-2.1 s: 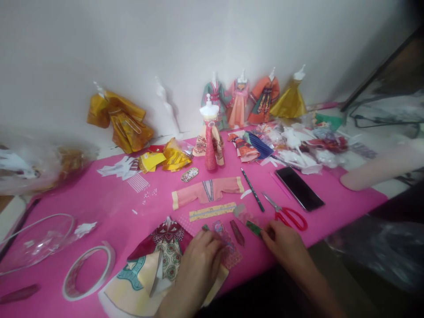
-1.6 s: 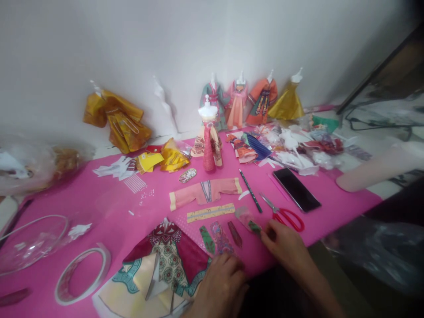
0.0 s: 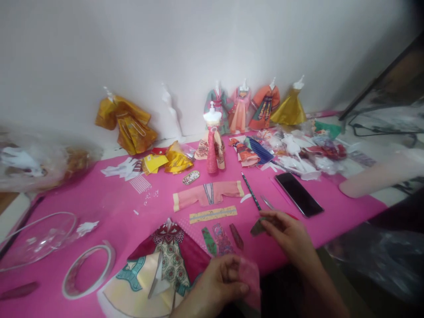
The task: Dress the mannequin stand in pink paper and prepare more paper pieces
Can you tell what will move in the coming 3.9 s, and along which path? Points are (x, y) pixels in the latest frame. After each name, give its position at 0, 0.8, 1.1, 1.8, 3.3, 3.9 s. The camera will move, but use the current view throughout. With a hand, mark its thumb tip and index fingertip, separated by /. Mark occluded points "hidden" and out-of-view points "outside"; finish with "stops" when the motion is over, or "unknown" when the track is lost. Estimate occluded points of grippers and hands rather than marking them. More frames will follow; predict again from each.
green patterned paper strip: (258, 228) (253, 213) stops
sheer pink paper piece: (249, 283) (241, 263) (251, 249) (231, 243) (230, 239) (225, 230)
pink and blue patterned paper panel: (222, 239) (222, 239) (222, 239) (222, 239) (251, 237) (251, 238)
left hand: (254, 293)/(252, 271) (247, 281)/(238, 244) (251, 301)/(240, 248) (230, 248)/(230, 238) (217, 230)/(218, 220) (231, 274)/(239, 247)
right hand: (260, 222)/(257, 217) (244, 255)/(241, 241) (255, 234)/(254, 225) (235, 252)/(228, 235) (259, 255)/(258, 261) (260, 245)/(255, 244)

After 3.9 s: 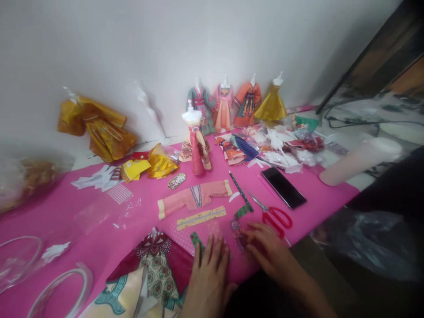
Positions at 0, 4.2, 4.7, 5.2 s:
bunch of orange, navy and cream dress pieces: hidden (166, 270) (172, 270) (180, 266)
left hand: (223, 278)/(230, 248) (147, 257)/(163, 241) (156, 257)/(168, 249) (164, 254)/(174, 254)
right hand: (249, 244)/(245, 244) (193, 261)/(195, 231) (210, 244)/(193, 240) (182, 255)/(184, 263)

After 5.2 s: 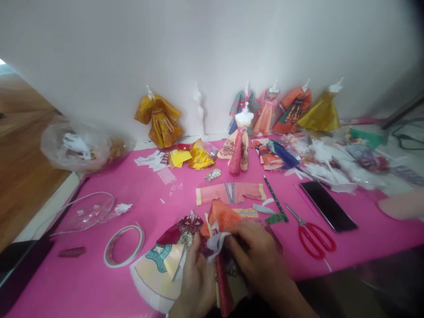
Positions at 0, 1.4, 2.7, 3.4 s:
bunch of orange, navy and cream dress pieces: (222, 246) (227, 249) (233, 243) (239, 238)
left hand: (205, 232)/(219, 234) (207, 232)/(223, 222) (220, 233)/(230, 227) (210, 233)/(225, 223)
right hand: (226, 237)/(225, 244) (241, 232)/(256, 248) (248, 224)/(245, 226) (268, 219)/(264, 218)

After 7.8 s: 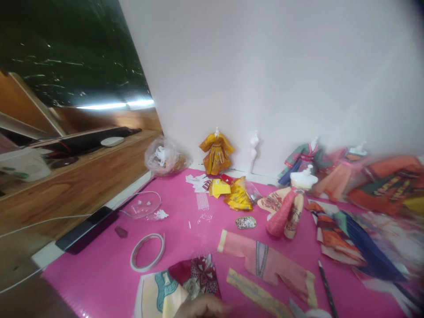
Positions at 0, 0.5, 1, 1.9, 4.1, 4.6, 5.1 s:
white sheet with red patterned strips: (198, 182) (198, 182) (198, 182) (198, 182) (192, 164) (181, 142) (209, 260)

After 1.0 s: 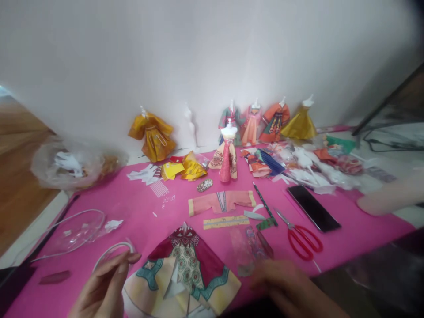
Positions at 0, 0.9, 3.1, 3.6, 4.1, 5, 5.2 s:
white sheet with red patterned strips: (144, 174) (144, 174) (127, 161) (93, 133) (181, 226) (217, 247) (222, 252)
right hand: (266, 278)/(249, 285) (271, 241)/(273, 249) unknown

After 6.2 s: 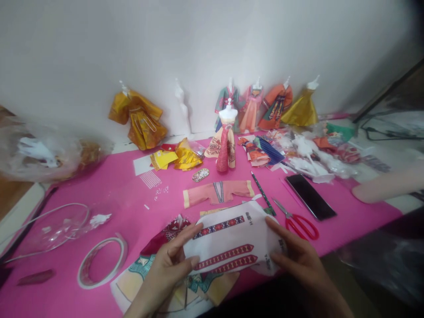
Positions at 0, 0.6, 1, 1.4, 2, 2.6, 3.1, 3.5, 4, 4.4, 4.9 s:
white sheet with red patterned strips: (229, 242) (235, 241) (223, 242) (212, 240) (215, 233) (214, 243) (198, 248) (198, 249) (219, 267) (224, 250) (225, 249)
left hand: (202, 255)/(199, 228) (210, 264)/(210, 230) (182, 230)/(186, 210) (175, 215)/(176, 196) (170, 233)/(183, 224) (174, 220)/(179, 218) unknown
right hand: (271, 252)/(268, 221) (274, 254)/(272, 219) (262, 274)/(257, 236) (257, 287)/(250, 256) (258, 269)/(249, 257) (250, 265)/(247, 271) (201, 312)/(206, 314) outside/(204, 317) (257, 270)/(256, 281) (267, 227)/(262, 229) (269, 225)/(262, 226)

